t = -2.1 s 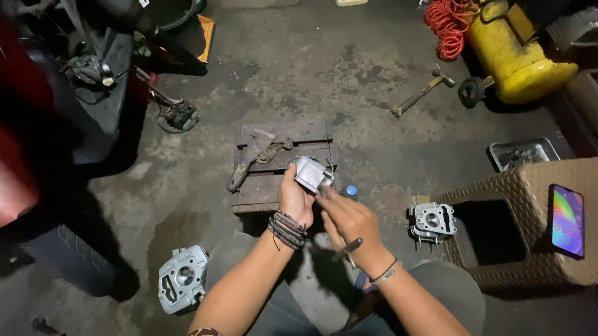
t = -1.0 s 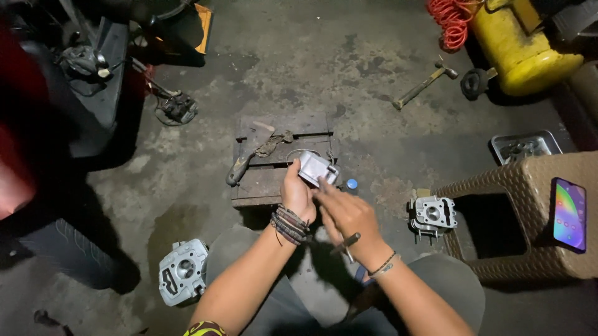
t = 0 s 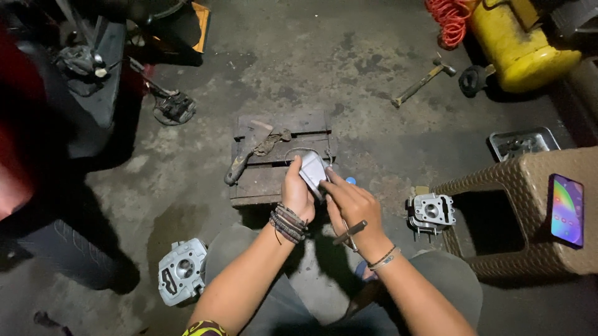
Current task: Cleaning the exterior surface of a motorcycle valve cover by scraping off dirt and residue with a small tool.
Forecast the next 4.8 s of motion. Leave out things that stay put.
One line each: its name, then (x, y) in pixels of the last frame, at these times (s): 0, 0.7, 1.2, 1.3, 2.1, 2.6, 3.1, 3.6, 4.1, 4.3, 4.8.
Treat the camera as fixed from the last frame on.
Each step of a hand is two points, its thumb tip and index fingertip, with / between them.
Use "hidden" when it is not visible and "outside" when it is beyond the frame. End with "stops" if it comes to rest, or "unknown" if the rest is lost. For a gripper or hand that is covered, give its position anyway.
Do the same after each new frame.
silver metal valve cover: (313, 172) (315, 168) (311, 169) (312, 169) (318, 166) (319, 162) (317, 162) (306, 163) (304, 166) stops
T-handle metal scraping tool: (342, 217) (333, 225) (342, 215) (337, 222) (330, 222) (342, 213) (335, 223) (346, 214) stops
left hand: (295, 155)/(307, 158) (291, 153)/(306, 159) (289, 151)/(305, 155) (289, 151)/(304, 154) (292, 157)/(304, 158) (298, 155)/(307, 156) (294, 156)/(303, 162) (276, 151)/(292, 146) (273, 153)/(287, 151) (270, 153)/(284, 152) (272, 154)/(289, 154)
right hand: (330, 196)/(321, 183) (320, 209)/(310, 199) (331, 198)/(325, 187) (328, 202)/(322, 192) (317, 207)/(309, 196) (332, 193)/(325, 183) (323, 205)/(316, 194) (335, 206)/(322, 198) stops

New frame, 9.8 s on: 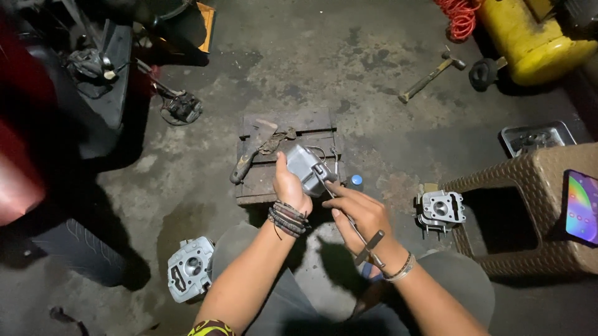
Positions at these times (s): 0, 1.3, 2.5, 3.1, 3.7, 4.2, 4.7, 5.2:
silver metal valve cover: (309, 169) (310, 163) (318, 164) (327, 170) (331, 174) (323, 167) (326, 169) (327, 171)
T-handle metal scraping tool: (348, 217) (344, 222) (382, 204) (368, 209) (388, 203) (387, 203) (398, 200) (398, 201)
left hand: (277, 154)/(293, 157) (268, 152)/(289, 152) (291, 142)/(308, 154) (296, 144)/(313, 153) (303, 145)/(319, 156) (301, 147)/(317, 167) (305, 147)/(317, 170) (309, 149)/(314, 175)
right hand: (339, 206)/(325, 206) (334, 213)/(323, 215) (366, 193)/(357, 191) (356, 196)/(343, 195) (371, 192)/(363, 196) (376, 200)/(370, 207) (384, 192)/(375, 194) (386, 194)/(376, 199)

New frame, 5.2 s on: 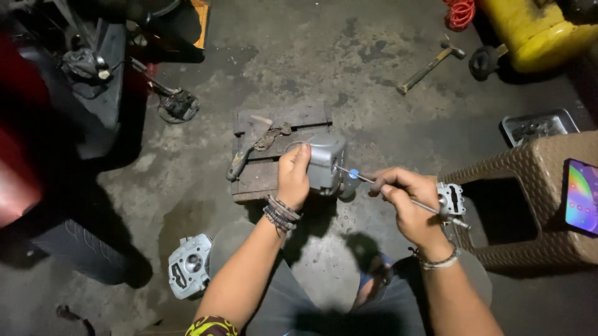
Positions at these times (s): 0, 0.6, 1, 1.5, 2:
left hand: (305, 144)/(311, 169) (306, 141)/(312, 166) (302, 136)/(311, 156) (302, 142)/(312, 161) (305, 141)/(312, 163)
right hand: (384, 187)/(375, 193) (380, 178)/(371, 178) (383, 178)/(375, 178) (373, 179)/(365, 181) (375, 183)/(366, 185)

